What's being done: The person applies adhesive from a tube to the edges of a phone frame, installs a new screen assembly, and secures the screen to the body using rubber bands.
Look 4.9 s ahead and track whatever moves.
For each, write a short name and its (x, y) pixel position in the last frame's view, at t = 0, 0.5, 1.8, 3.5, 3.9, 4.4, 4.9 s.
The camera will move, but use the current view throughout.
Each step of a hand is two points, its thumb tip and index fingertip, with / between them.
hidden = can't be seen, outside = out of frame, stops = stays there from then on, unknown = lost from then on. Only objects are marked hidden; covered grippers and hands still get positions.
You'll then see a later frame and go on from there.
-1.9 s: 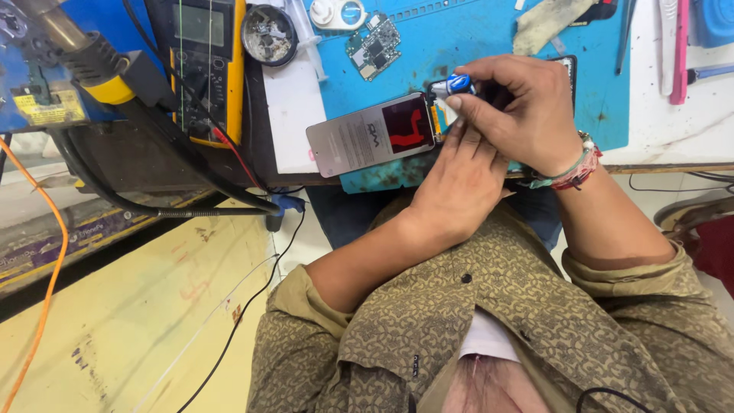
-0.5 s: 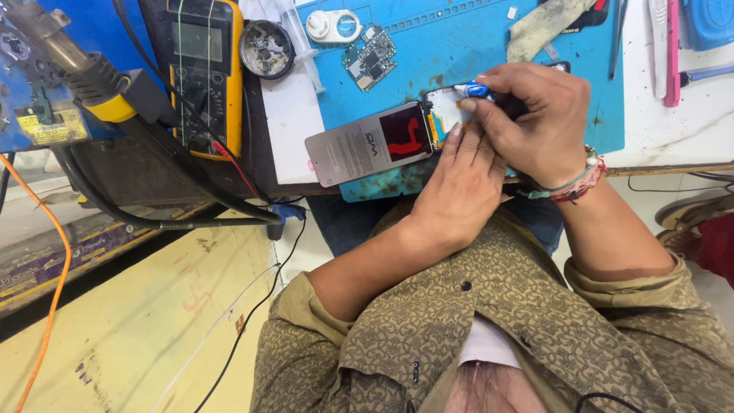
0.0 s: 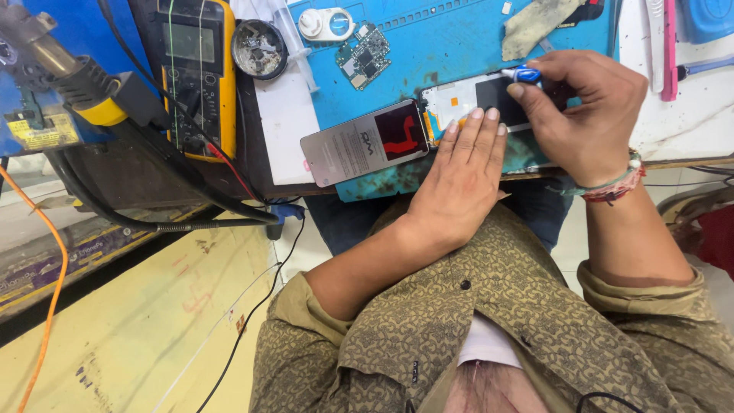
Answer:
blue and white adhesive tube: (529, 76) (594, 58) (543, 81) (500, 134) (453, 109) (447, 110) (448, 113)
replacement phone screen: (365, 143) (365, 143) (375, 142) (565, 31) (541, 24) stops
left hand: (501, 192)/(497, 126) (503, 196)/(498, 125) (405, 178)/(357, 108) (503, 3)/outside (442, 159)/(411, 112) (445, 161)/(421, 110) (444, 161)/(421, 110)
right hand: (521, 80)/(536, 72) (579, 68)/(597, 61) (529, 95)/(545, 68) (489, 145)/(506, 121) (452, 119)/(458, 102) (448, 119)/(452, 103) (445, 118)/(450, 102)

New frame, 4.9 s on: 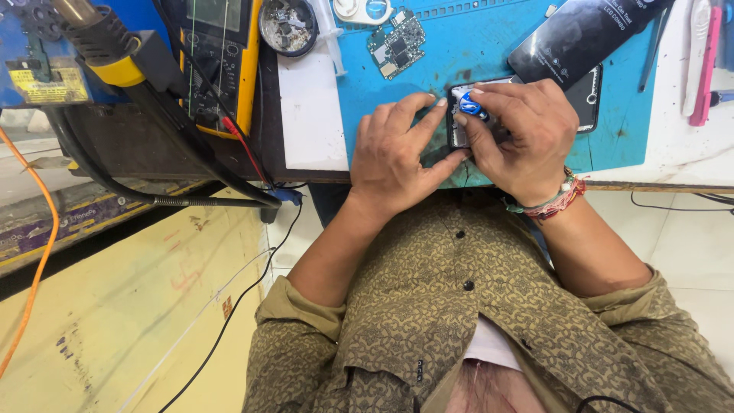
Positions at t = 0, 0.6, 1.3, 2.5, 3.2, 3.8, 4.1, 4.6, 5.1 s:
blue and white adhesive tube: (471, 108) (471, 108) (469, 108) (469, 112) (471, 105) (470, 115) (470, 116) (471, 132) (469, 138)
right hand: (467, 113)/(476, 97) (464, 113)/(472, 98) (463, 113)/(472, 96) (462, 119)/(471, 103) (463, 116)/(471, 100) (466, 118)/(473, 102) (464, 122)/(473, 107) (460, 136)/(472, 123) (462, 147)/(472, 129)

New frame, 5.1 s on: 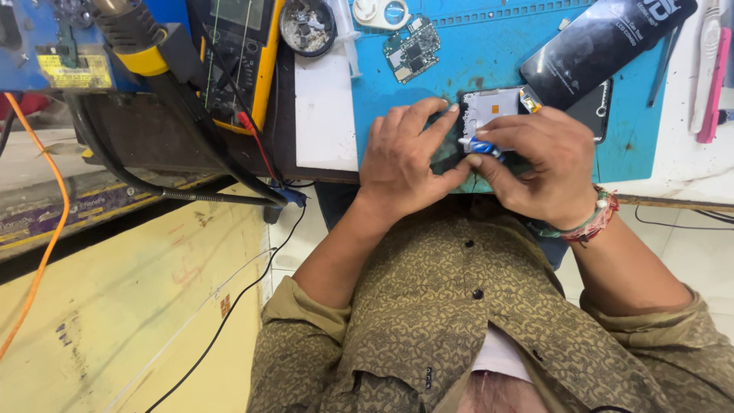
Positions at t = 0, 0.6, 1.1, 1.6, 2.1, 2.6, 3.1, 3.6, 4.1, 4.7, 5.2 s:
blue and white adhesive tube: (484, 147) (486, 145) (487, 149) (486, 154) (485, 156) (488, 157) (490, 156) (487, 156) (487, 157) (494, 156) (501, 151)
left hand: (469, 165)/(453, 111) (466, 168)/(454, 110) (463, 168)/(453, 111) (462, 167)/(453, 110) (461, 167)/(451, 109) (460, 167)/(450, 109) (460, 168)/(450, 110) (460, 167)/(450, 110) (459, 168)/(450, 110) (458, 167)/(450, 110) (459, 166)/(463, 122)
right hand: (476, 155)/(488, 138) (477, 152)/(492, 137) (479, 159)/(494, 143) (478, 164)/(490, 147) (478, 165)/(491, 148) (480, 167)/(492, 150) (483, 166)/(488, 148) (479, 166)/(484, 146) (482, 168)/(486, 147) (489, 170)/(492, 146) (502, 166)/(499, 144)

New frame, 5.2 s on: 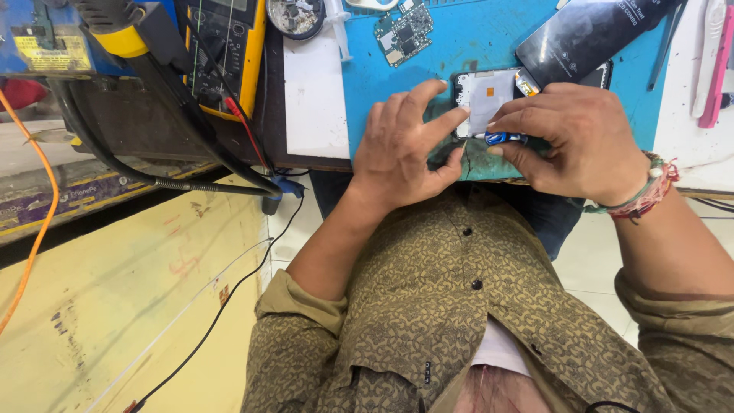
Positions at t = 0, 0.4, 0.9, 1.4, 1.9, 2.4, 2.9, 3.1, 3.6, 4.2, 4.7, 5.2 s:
blue and white adhesive tube: (500, 138) (510, 136) (539, 138) (577, 136) (588, 135) (612, 130) (639, 128) (649, 126) (655, 121) (661, 115) (653, 124) (646, 140)
right hand: (501, 153)/(498, 130) (516, 153)/(510, 128) (546, 150)/(538, 129) (571, 146)/(566, 128) (577, 150)/(575, 126) (587, 142)/(595, 118) (607, 136)/(618, 112) (615, 134)/(626, 112) (624, 129)/(636, 113) (624, 122)/(638, 103) (620, 132)/(633, 109) (625, 144)/(636, 124)

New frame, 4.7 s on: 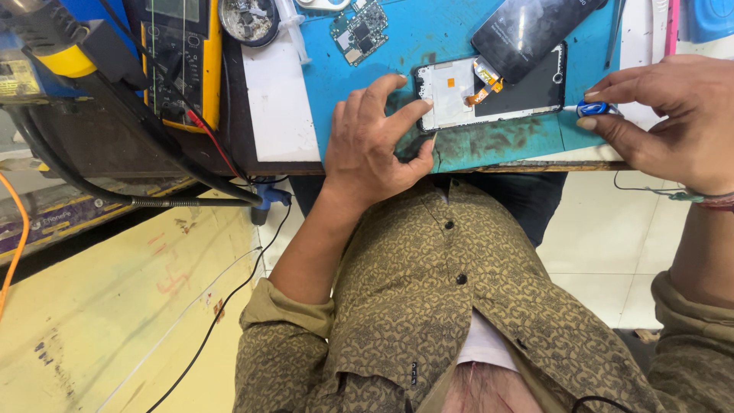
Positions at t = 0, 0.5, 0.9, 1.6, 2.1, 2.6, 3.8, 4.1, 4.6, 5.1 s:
blue and white adhesive tube: (595, 109) (598, 125) (701, 33) (650, 57) stops
replacement phone screen: (536, 23) (536, 23) (536, 23) (544, 36) (541, 74) (510, 95) (500, 106) (496, 107) (504, 101) (490, 109)
open phone frame: (490, 87) (491, 87) (494, 87) (505, 93) (497, 94) (496, 93) (493, 93) (493, 95) (500, 93) (500, 93)
left hand: (427, 146)/(424, 104) (428, 145)/(425, 104) (430, 148)/(428, 105) (414, 149)/(398, 105) (454, 159)/(435, 90) (444, 147)/(422, 81) (444, 84)/(463, 72) (452, 79)/(470, 74) (450, 122)/(445, 25) (479, 127)/(473, 28)
right hand: (589, 119)/(599, 95) (596, 130)/(605, 109) (660, 69)/(674, 30) (574, 61)/(520, 17) (547, 111)/(514, 50) (507, 131)/(482, 74) (506, 125)/(488, 84) (497, 126)/(493, 88) (504, 131)/(506, 83) (499, 135)/(512, 89)

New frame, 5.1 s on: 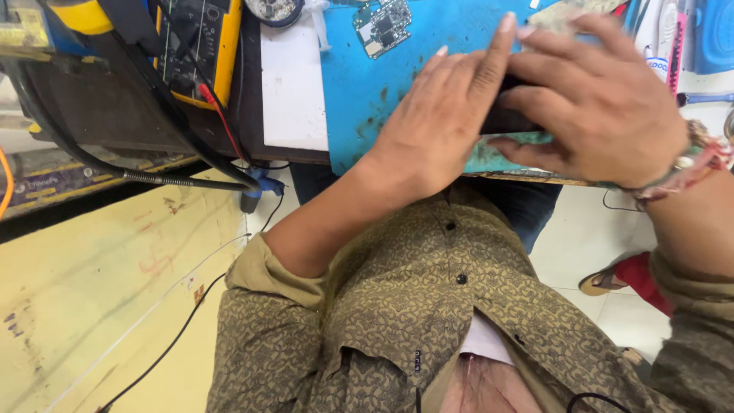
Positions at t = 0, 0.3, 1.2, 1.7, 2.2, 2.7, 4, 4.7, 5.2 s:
replacement phone screen: (518, 103) (466, 68) (410, 114) (410, 102) (559, 108) (529, 102) (508, 96) stops
open phone frame: (509, 96) (509, 96) (521, 92) (513, 94) (524, 81) (518, 97) (501, 102) stops
left hand: (487, 127)/(498, 25) (466, 134)/(454, 32) (451, 146)/(433, 65) (451, 138)/(433, 61) (478, 145)/(517, 52) (480, 144)/(465, 49) (458, 165)/(447, 105) stops
right hand: (508, 136)/(527, 91) (608, 98)/(635, 74) (467, 69)/(485, 54) (548, 137)/(579, 115) (540, 150)/(547, 94) (519, 147)/(517, 88) (510, 139)/(490, 82) (506, 137)/(487, 80) (500, 139)/(486, 80)

